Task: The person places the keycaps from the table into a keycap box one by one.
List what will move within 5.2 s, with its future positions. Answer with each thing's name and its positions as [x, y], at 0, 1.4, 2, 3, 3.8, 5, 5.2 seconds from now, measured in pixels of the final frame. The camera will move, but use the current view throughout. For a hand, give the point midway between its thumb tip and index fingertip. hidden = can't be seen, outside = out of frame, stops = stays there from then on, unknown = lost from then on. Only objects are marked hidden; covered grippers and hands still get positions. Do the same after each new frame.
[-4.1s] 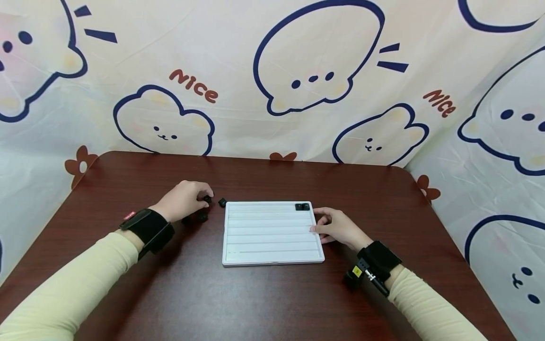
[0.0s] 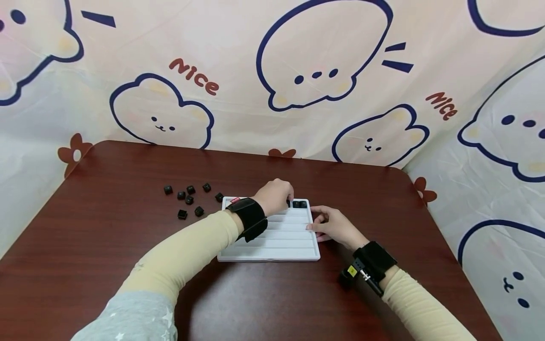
left hand: [298, 204] [300, 204] [301, 204] [292, 198] [233, 203] [210, 213] [212, 212]

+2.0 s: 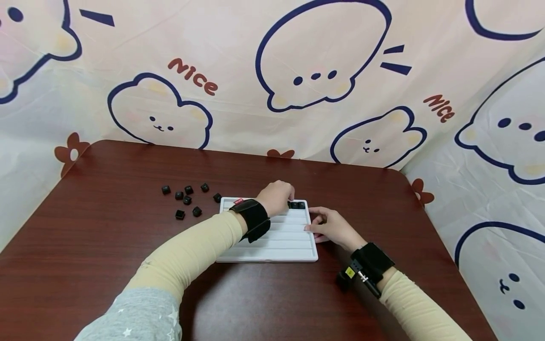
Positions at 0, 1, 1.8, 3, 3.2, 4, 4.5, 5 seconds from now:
black keycap: [197, 211] [197, 211] [197, 211] [198, 211] [200, 209] [204, 206] [214, 202] [227, 199]
left hand: [299, 205] [290, 199] [231, 203] [208, 213] [210, 212] [214, 206] [223, 203] [237, 200]

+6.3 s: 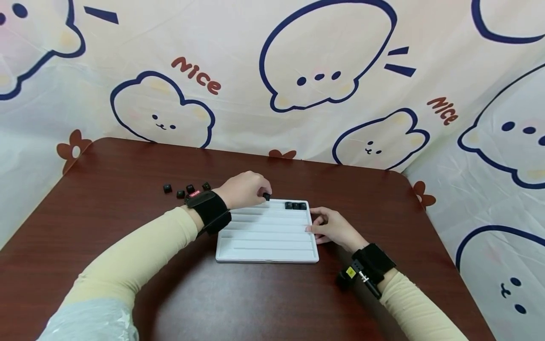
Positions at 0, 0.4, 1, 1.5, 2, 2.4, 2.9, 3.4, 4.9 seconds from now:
black keycap: [267, 196] [278, 199] [282, 202] stops
left hand: [277, 199] [287, 201] [291, 204] [291, 205] [290, 206] [291, 206] [291, 205] [290, 206] [224, 192]

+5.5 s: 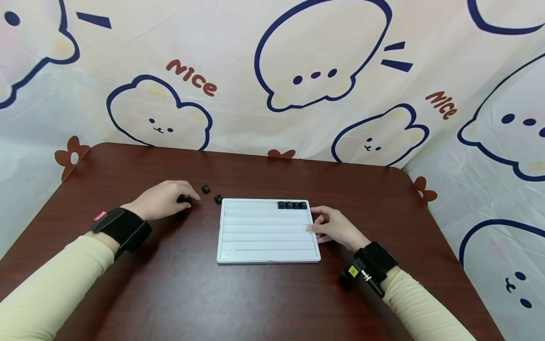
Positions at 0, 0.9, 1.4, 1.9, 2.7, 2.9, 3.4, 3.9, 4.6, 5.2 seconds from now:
black keycap: [186, 200] [190, 202] [188, 202] [188, 200] [189, 198] [192, 197] [206, 192] [230, 194] [254, 198] [264, 202]
left hand: [203, 203] [203, 204] [203, 207] [202, 203] [201, 200] [205, 198] [219, 195] [242, 194] [266, 200] [276, 204]

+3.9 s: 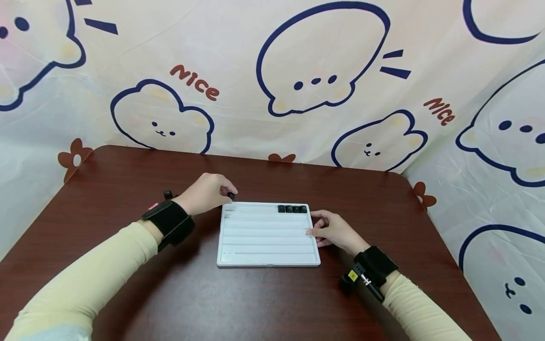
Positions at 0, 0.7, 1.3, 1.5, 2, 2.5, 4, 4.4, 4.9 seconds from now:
black keycap: [231, 196] [254, 201] [265, 204] [266, 206] [272, 206] stops
left hand: [242, 197] [266, 203] [276, 207] [278, 208] [282, 208] stops

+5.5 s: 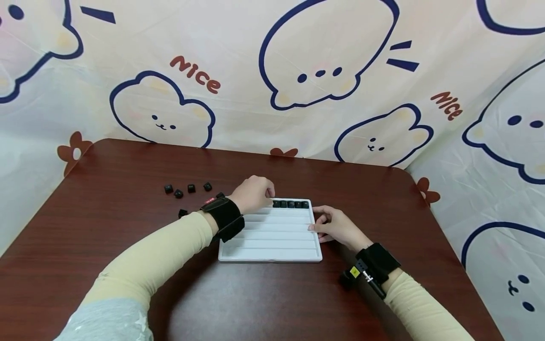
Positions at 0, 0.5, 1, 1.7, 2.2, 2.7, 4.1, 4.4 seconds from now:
black keycap: [220, 196] [220, 196] [220, 196] [221, 196] [221, 196] [222, 196] [243, 192] [247, 195]
left hand: [282, 201] [271, 188] [243, 190] [233, 199] [232, 199] [231, 197] [255, 195] [259, 197]

